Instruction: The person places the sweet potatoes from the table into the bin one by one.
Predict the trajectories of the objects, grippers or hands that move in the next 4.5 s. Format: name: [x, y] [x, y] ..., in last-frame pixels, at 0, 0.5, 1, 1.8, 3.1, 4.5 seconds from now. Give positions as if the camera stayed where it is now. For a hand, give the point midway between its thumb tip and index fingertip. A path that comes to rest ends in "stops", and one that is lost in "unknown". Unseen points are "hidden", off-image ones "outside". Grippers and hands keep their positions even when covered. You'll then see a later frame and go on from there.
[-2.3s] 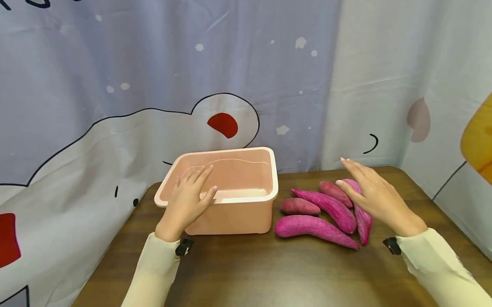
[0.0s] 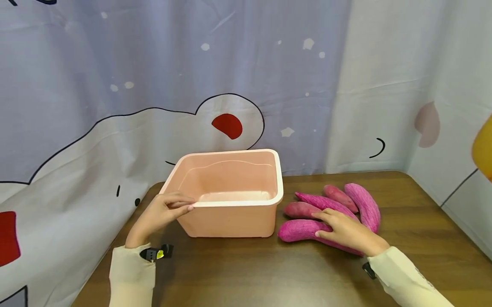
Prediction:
long magenta sweet potato: [320, 231] [320, 231] [319, 231] [320, 229] [319, 221] [298, 186]
right hand: [312, 222] [312, 226] [312, 228] [313, 226] [313, 219] [293, 186]

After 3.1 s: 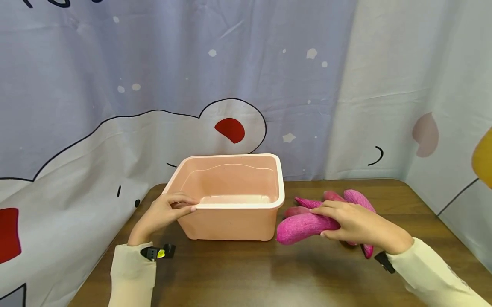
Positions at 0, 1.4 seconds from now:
long magenta sweet potato: [320, 224] [300, 190]
right hand: [314, 223] [295, 190]

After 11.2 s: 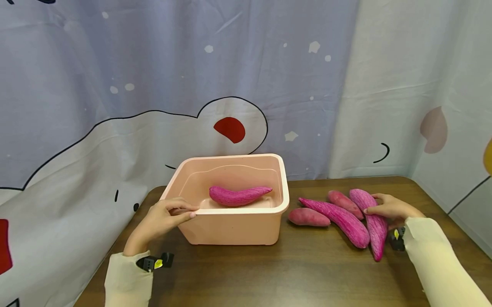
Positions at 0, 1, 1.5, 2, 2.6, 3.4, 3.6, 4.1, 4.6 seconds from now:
curved pale purple sweet potato: [374, 218] [375, 218] [374, 217] [372, 214] [369, 209] [356, 204] [352, 202] [343, 195] [336, 186]
right hand: [366, 203] [366, 203] [366, 201] [363, 198] [356, 193] [339, 187] [335, 185] [326, 180] [317, 172]

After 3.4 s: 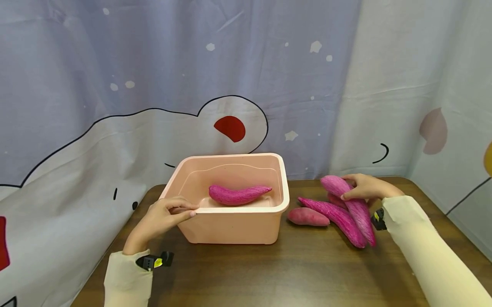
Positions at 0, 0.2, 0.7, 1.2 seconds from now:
curved pale purple sweet potato: [356, 204] [352, 202] [343, 195] [336, 186]
right hand: [339, 187] [334, 185] [326, 180] [317, 172]

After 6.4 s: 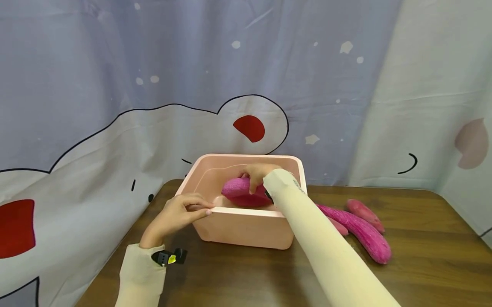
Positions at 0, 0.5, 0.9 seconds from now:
curved pale purple sweet potato: [256, 187] [255, 195] [255, 197]

